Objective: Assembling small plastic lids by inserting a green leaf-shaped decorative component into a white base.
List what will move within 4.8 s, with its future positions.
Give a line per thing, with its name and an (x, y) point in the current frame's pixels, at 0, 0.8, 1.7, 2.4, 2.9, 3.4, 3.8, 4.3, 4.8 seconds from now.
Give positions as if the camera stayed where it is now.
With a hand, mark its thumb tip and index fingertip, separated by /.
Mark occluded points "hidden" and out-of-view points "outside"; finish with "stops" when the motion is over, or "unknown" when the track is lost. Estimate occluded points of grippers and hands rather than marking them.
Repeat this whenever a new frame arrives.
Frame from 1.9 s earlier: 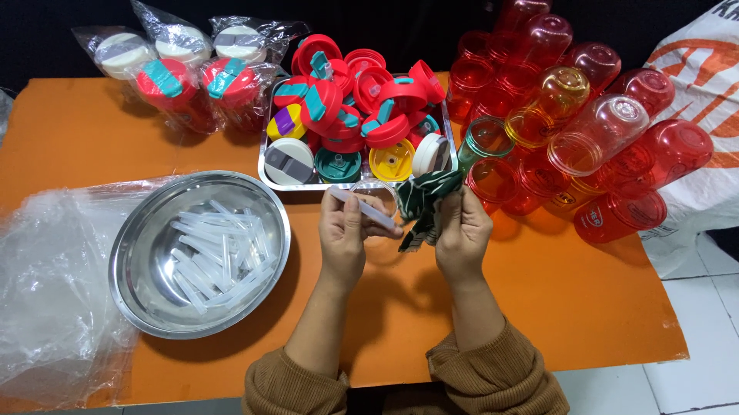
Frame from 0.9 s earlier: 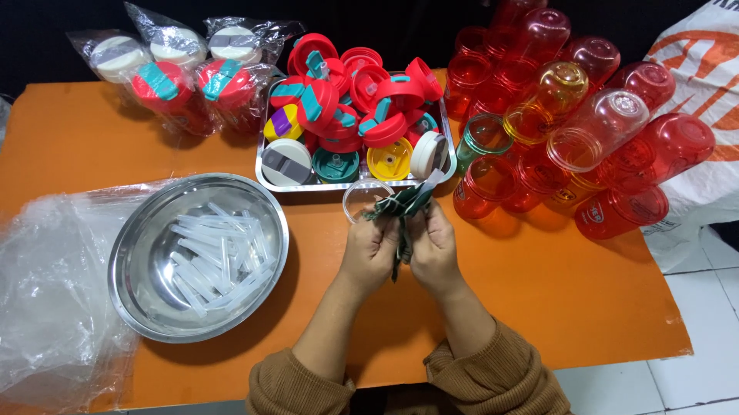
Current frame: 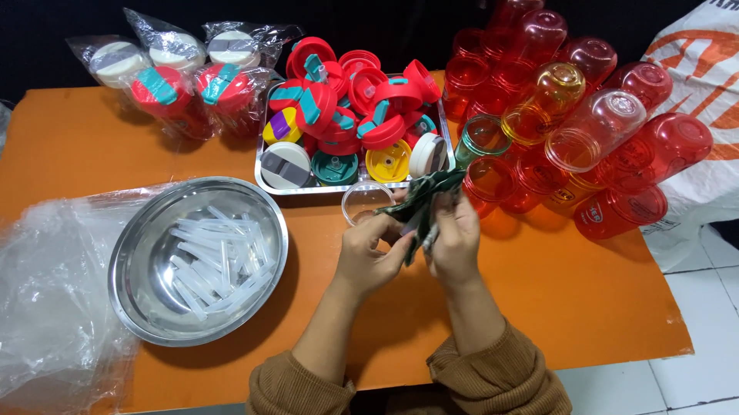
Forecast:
translucent plastic straw: (411, 226) (340, 196) (397, 193) (432, 189) (409, 210) (357, 193) (367, 202) (395, 199) (400, 190)
green and white patterned cloth: (424, 205) (369, 219) (382, 223) (411, 212) (432, 205) (385, 220) (410, 205) (390, 219) (388, 222)
left hand: (411, 231)/(405, 237) (339, 200)/(350, 200) (388, 212)/(395, 216) (409, 228)/(409, 232) (400, 213)/(401, 211) (358, 194)/(365, 189) (358, 198)/(367, 192) (401, 215)/(402, 208) (392, 207)/(403, 231)
right hand: (435, 185)/(423, 175) (373, 220)/(363, 216) (409, 194)/(388, 190) (426, 190)/(408, 180) (459, 186)/(441, 188) (387, 213)/(387, 208) (438, 198)/(426, 170) (408, 211)/(392, 194) (403, 206)/(386, 202)

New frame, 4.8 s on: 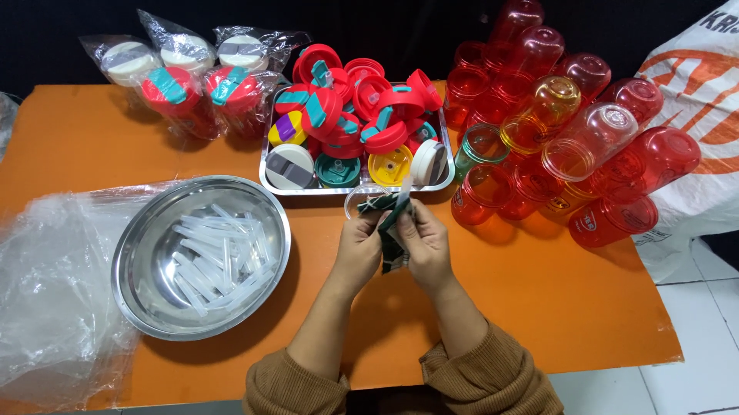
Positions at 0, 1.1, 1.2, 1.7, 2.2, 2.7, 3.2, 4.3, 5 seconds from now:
translucent plastic straw: (403, 194) (410, 229) (413, 229) (363, 206) (357, 206) (389, 214) (403, 194) (398, 201) (431, 196)
green and white patterned cloth: (390, 225) (430, 228) (432, 231) (384, 227) (412, 217) (410, 217) (392, 222) (396, 225) (409, 213)
left hand: (394, 210)/(404, 234) (413, 223)/(408, 240) (418, 226)/(409, 237) (350, 198)/(349, 190) (348, 201)/(353, 199) (407, 220)/(398, 215) (397, 221)/(400, 229) (376, 213)/(387, 239) (403, 220)/(402, 229)
right hand: (405, 209)/(389, 206) (451, 201)/(432, 212) (458, 205)/(443, 216) (401, 213)/(384, 201) (441, 214)/(425, 196) (428, 222)/(410, 191) (399, 212)/(394, 202) (403, 212)/(405, 170) (421, 201)/(401, 207)

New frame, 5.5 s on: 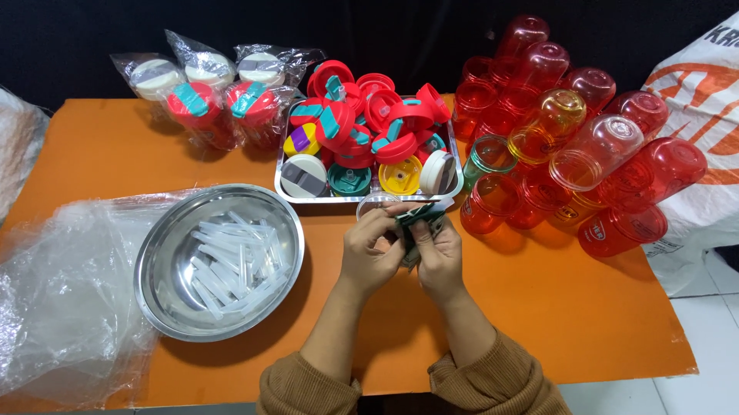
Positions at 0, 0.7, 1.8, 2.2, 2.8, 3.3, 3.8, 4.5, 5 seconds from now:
translucent plastic straw: (441, 206) (430, 204) (375, 209) (368, 209) (424, 209) (421, 205) (432, 227) (409, 233) (400, 216)
green and white patterned cloth: (413, 226) (408, 226) (413, 227) (420, 219) (404, 234) (404, 238) (430, 231) stops
left hand: (405, 227)/(405, 235) (407, 227)/(406, 235) (390, 217)/(383, 206) (366, 214)/(370, 201) (418, 232)/(418, 229) (411, 221)/(412, 246) (427, 234)/(423, 252) (415, 234)/(410, 233) (400, 218)/(392, 212)
right hand: (414, 211)/(403, 210) (419, 215)/(409, 221) (415, 217)/(405, 213) (429, 226)/(418, 196) (416, 225)/(401, 207) (418, 221)/(399, 211) (458, 208)/(435, 212) (441, 206)/(430, 198) (457, 201)/(446, 205)

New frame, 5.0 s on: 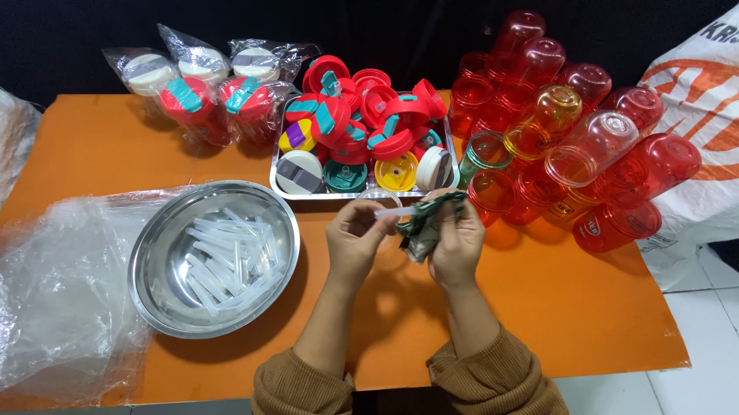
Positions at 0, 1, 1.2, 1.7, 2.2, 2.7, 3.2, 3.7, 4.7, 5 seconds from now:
translucent plastic straw: (396, 212) (378, 209) (369, 208) (416, 204) (419, 194) (422, 231) (417, 232) (380, 208) (410, 206) (425, 204)
green and white patterned cloth: (425, 224) (395, 222) (405, 218) (399, 230) (400, 230) (427, 227) (433, 227) (398, 224) (401, 231) (404, 239)
left hand: (396, 215)/(388, 208) (375, 210)/(383, 208) (359, 206)/(374, 201) (416, 230)/(414, 224) (398, 220)/(407, 231) (420, 232)/(421, 232) (419, 235)/(419, 230) (373, 209)/(377, 194) (414, 235)/(407, 218) (415, 232)/(410, 233)
right hand: (453, 198)/(442, 201) (412, 219)/(406, 188) (421, 211)/(403, 191) (410, 211)/(394, 201) (412, 205)/(391, 207) (454, 205)/(431, 210) (461, 199)/(442, 207) (418, 215)/(406, 194) (424, 216)/(401, 210) (416, 212)/(398, 212)

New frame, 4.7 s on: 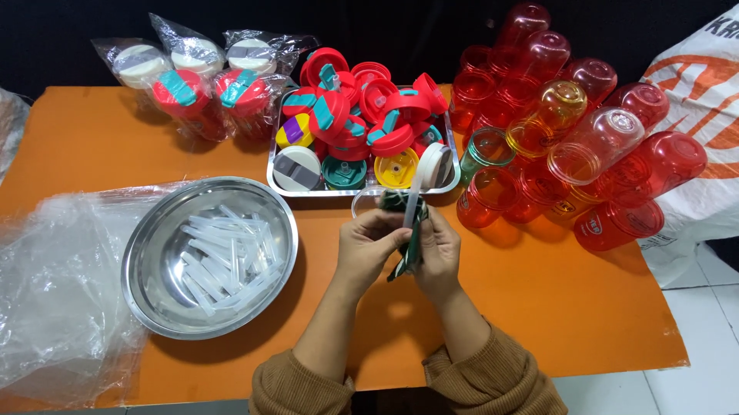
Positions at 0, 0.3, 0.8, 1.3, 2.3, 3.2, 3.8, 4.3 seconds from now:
translucent plastic straw: (412, 203) (429, 202) (393, 210) (358, 198) (395, 243) hidden hidden hidden
green and white patterned cloth: (406, 231) (411, 239) (457, 223) (404, 252) (428, 274) (433, 264) stops
clear plastic cup: (368, 204) (368, 204) (368, 204) (377, 214) (342, 215) stops
left hand: (417, 233)/(410, 216) (418, 229)/(413, 231) (397, 216)/(393, 216) (359, 214)/(359, 219) (398, 256)/(386, 259) (424, 184)/(406, 165) (425, 174)/(420, 170) (402, 191)/(412, 191)
right hand: (428, 214)/(404, 208) (420, 211)/(402, 210) (490, 201)/(475, 192) (376, 243)/(386, 198) (414, 238)/(414, 241) (429, 205)/(433, 175) (430, 205)/(435, 172) (437, 206)/(449, 171)

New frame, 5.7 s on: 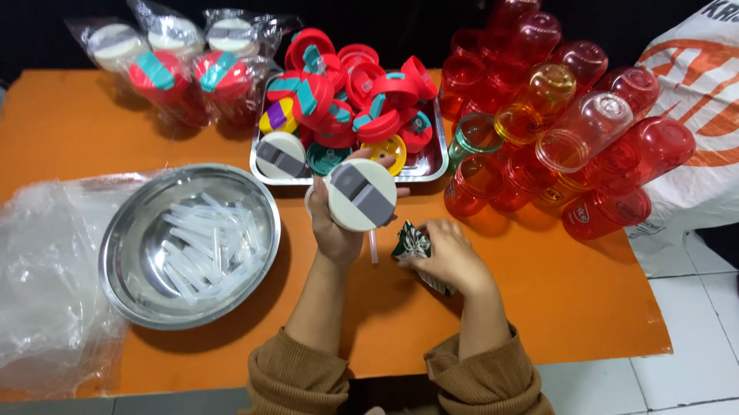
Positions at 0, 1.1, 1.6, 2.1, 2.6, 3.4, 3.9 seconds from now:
green and white patterned cloth: (417, 250) (391, 199) (380, 215) (384, 179) (358, 231) (369, 208) (390, 212)
white lid with gray flip tab: (361, 195) (377, 201) (373, 208) (372, 211) (361, 196) (384, 204) (359, 201)
left hand: (323, 185)/(356, 148) (353, 192)/(388, 161) (343, 185)/(389, 165) (340, 194)/(379, 170) (300, 181)/(360, 155) (345, 195)/(402, 180) (300, 192)/(364, 159)
right hand: (400, 265)/(420, 232) (405, 216)/(386, 203) (394, 235)/(372, 222) (398, 210)/(381, 173) (380, 255)/(353, 229) (386, 236)/(367, 209) (398, 214)/(390, 209)

